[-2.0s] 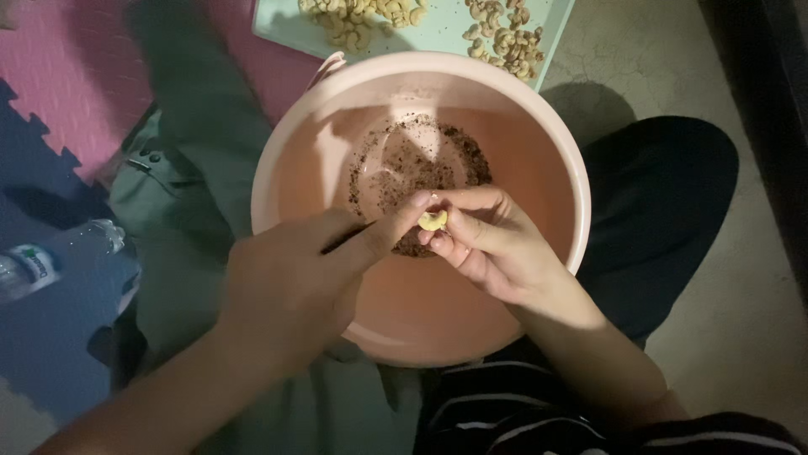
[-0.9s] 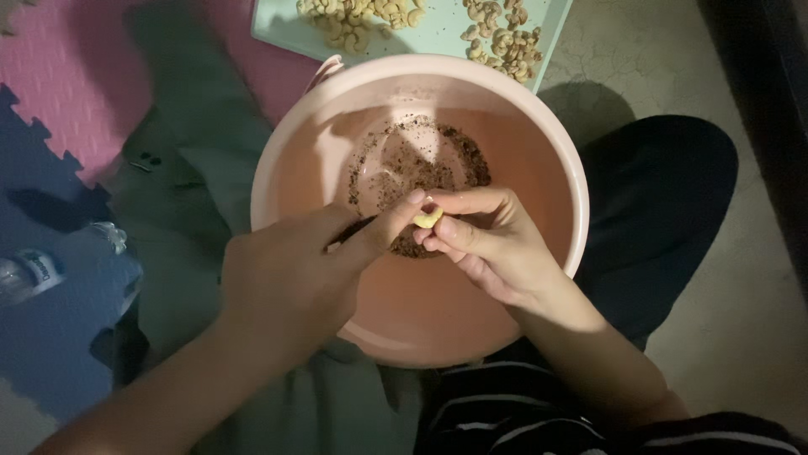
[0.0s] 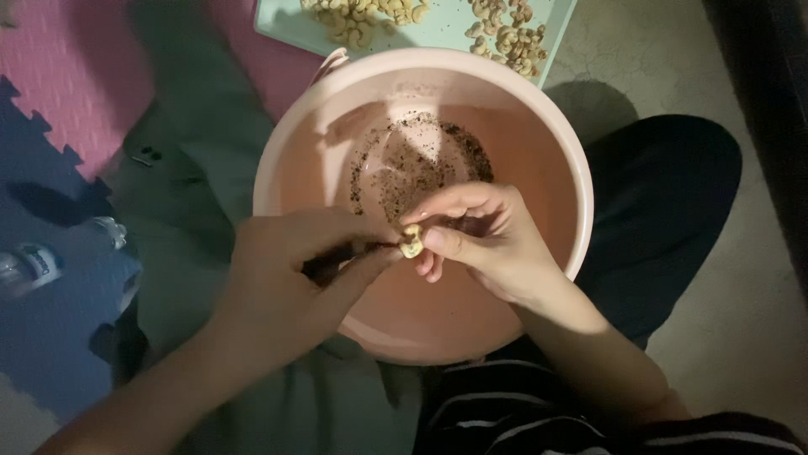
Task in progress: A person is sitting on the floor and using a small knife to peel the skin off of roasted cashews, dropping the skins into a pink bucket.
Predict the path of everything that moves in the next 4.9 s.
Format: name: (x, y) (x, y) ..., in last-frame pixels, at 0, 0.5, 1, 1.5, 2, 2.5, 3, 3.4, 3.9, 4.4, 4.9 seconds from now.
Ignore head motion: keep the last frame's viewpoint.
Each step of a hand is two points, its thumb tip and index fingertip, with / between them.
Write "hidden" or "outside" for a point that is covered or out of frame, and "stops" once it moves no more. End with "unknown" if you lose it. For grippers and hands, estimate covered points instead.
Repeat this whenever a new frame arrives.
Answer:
cashew nut: (412, 243) (413, 244) (429, 234) (431, 238) (435, 238) (434, 242) (428, 239) (429, 241) (429, 233) (425, 227) (441, 215)
small black-handled knife: (335, 259) (335, 258) (400, 255) (416, 254) (421, 250) (425, 249) (417, 246) (362, 259) (374, 245) (381, 233) (410, 236)
left hand: (394, 253)/(401, 244) (394, 252)/(396, 252) (387, 273)/(420, 200) (357, 262)/(429, 216) (371, 250)/(435, 213) (362, 253)/(438, 219) (378, 250)/(432, 209) (355, 267)/(433, 215) (374, 226)/(440, 210) (379, 251)/(390, 193) (387, 265)/(410, 204)
right hand: (424, 239)/(406, 223) (424, 254)/(408, 225) (442, 225)/(421, 216) (445, 239)/(435, 219) (448, 240)/(434, 231) (443, 239)/(433, 242) (439, 236)/(430, 226) (438, 237)/(427, 237) (438, 222)/(422, 216) (440, 237)/(426, 205) (437, 237)/(457, 211)

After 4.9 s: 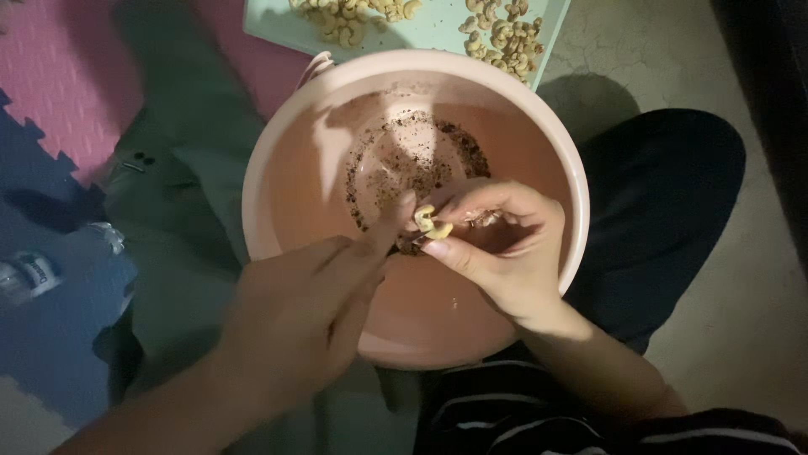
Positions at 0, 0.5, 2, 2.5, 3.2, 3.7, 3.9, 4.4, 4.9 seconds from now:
small black-handled knife: (399, 245) (407, 241) hidden hidden hidden (335, 263) (350, 249) hidden hidden
left hand: (377, 274)/(398, 213) (360, 269)/(402, 214) (326, 272)/(387, 209) (338, 265)/(392, 209) (337, 256)/(390, 209) (335, 278)/(392, 211) (317, 245)/(402, 209) (337, 253)/(388, 208) (324, 285)/(386, 210)
right hand: (427, 246)/(446, 219) (430, 246)/(446, 219) (417, 245)/(418, 207) (426, 243)/(419, 206) (432, 242)/(424, 204) (428, 242)/(421, 206) (432, 243)/(424, 203) (428, 241)/(418, 206) (425, 244)/(416, 210)

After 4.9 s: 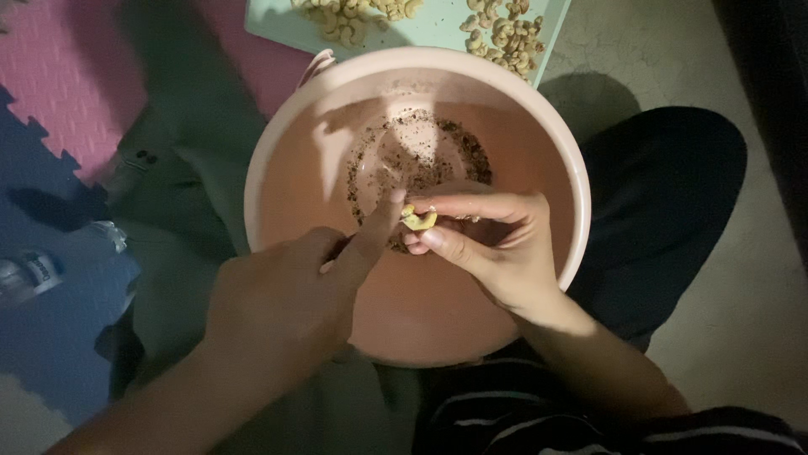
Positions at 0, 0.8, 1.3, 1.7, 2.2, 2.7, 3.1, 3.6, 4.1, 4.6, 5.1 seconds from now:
cashew nut: (419, 219) (423, 222) (402, 239) (393, 242) (396, 242) (396, 223) (391, 241) (415, 263) (419, 255) (416, 257) (437, 232)
small black-handled knife: hidden (358, 246) (324, 246) (320, 247) (329, 239) (325, 235) (307, 234) (325, 255) (387, 263) (332, 283) (349, 264)
left hand: (325, 283)/(387, 208) (355, 236)/(413, 201) (386, 249)/(374, 235) (363, 235)/(366, 260) (375, 249)/(364, 261) (380, 249)/(379, 221) (345, 234)/(343, 238) (348, 260)/(349, 280) (350, 288)/(404, 236) (332, 279)/(410, 238) (349, 264)/(405, 242)
right hand: (426, 241)/(416, 207) (440, 235)/(428, 203) (406, 259)/(397, 221) (403, 256)/(405, 228) (408, 251)/(409, 231) (396, 249)/(403, 237) (400, 250)/(397, 236) (411, 261)/(398, 276) (425, 255)/(406, 256) (420, 256)/(417, 259) (425, 254)/(396, 232)

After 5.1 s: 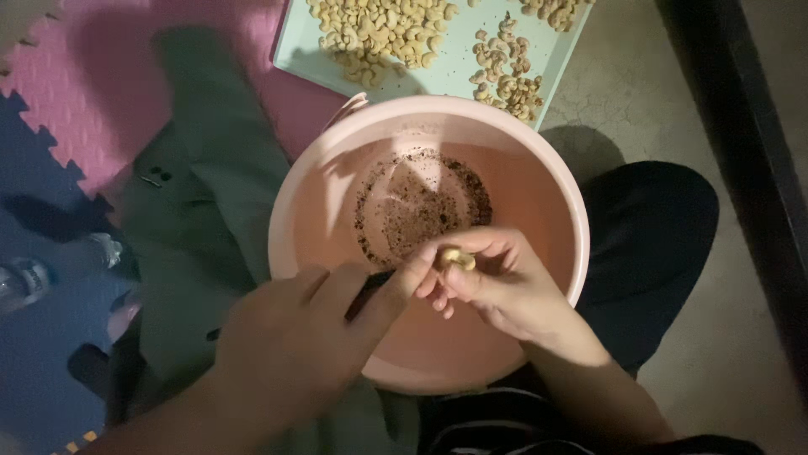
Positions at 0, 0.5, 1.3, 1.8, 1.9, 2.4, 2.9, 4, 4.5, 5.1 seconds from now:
cashew nut: (457, 259) (423, 260) (421, 267) (433, 255) (435, 256) (439, 257) (438, 263) (451, 251) (445, 247) (440, 252)
small black-handled knife: (372, 286) (398, 271) (405, 276) (383, 287) (379, 289) (358, 299) (363, 296) (369, 288) hidden hidden
left hand: (371, 285)/(428, 267) (370, 297)/(399, 243) (366, 306)/(409, 253) (360, 304)/(414, 250) (365, 307)/(412, 250) (355, 308)/(424, 261) (353, 328)/(418, 273) (368, 310)/(434, 251) (381, 307)/(432, 250) (379, 308)/(428, 253)
right hand: (446, 279)/(416, 257) (420, 274)/(401, 222) (430, 281)/(429, 251) (440, 275)/(428, 232) (439, 276)/(431, 234) (436, 272)/(446, 244) (438, 275)/(447, 253) (441, 265)/(457, 251) (444, 269)/(453, 233) (439, 269)/(451, 239)

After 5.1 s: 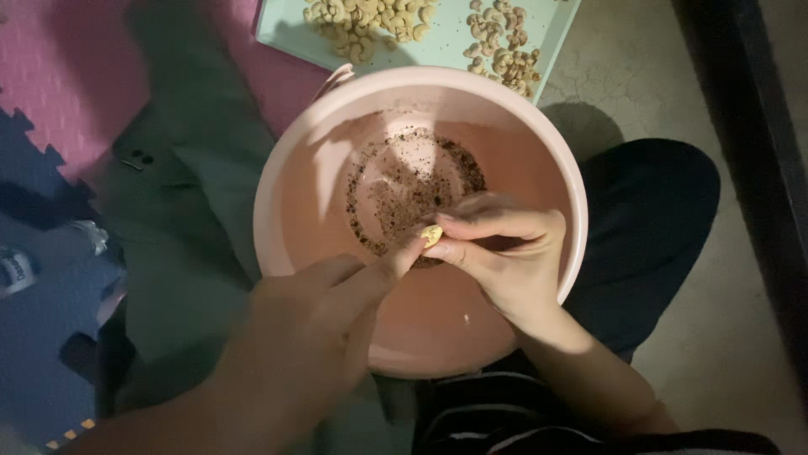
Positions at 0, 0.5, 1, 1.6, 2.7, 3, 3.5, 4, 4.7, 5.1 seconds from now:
cashew nut: (432, 235) (438, 227) (441, 222) (425, 219) (426, 233) (436, 227) (432, 225) (434, 218) (427, 227) (425, 224)
left hand: (369, 294)/(419, 236) (382, 279)/(427, 226) (380, 279)/(440, 227) (361, 294)/(406, 224) (363, 290)/(407, 226) (381, 281)/(420, 219) (378, 289)/(412, 218) (374, 268)/(420, 212) (374, 285)/(414, 215) (377, 276)/(414, 214)
right hand: (432, 253)/(443, 222) (434, 245)/(449, 222) (441, 244)/(452, 218) (433, 247)/(426, 204) (428, 241)/(426, 216) (437, 238)/(434, 211) (433, 241)/(428, 210) (436, 233)/(433, 205) (431, 240)/(427, 209) (432, 238)/(421, 212)

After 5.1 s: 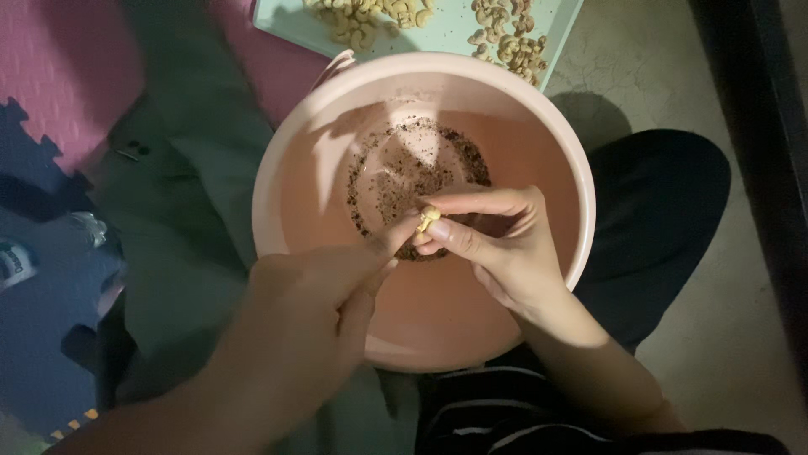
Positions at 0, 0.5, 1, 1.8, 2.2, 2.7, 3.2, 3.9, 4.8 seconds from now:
cashew nut: (428, 219) (425, 216) (422, 217) (426, 220) (429, 217) (434, 218) (436, 226) outside hidden
small black-handled knife: hidden hidden hidden hidden hidden hidden (357, 267) (352, 283) (292, 228)
pink plastic bucket: (423, 211) (423, 211) (423, 211) (423, 211) (423, 211) (423, 211) (423, 211) (423, 211) (355, 276)
left hand: (378, 272)/(417, 208) (378, 264)/(346, 308) (372, 262)/(412, 214) (375, 268)/(414, 215) (371, 280)/(411, 219) (370, 280)/(420, 214) (339, 284)/(418, 227) (378, 277)/(346, 300) (290, 248)/(296, 211)
right hand: (435, 233)/(424, 206) (434, 230)/(426, 202) (433, 233)/(425, 201) (432, 236)/(422, 206) (437, 233)/(428, 206) (440, 231)/(431, 204) (441, 239)/(430, 212) (460, 11)/outside (457, 183)/(472, 191)

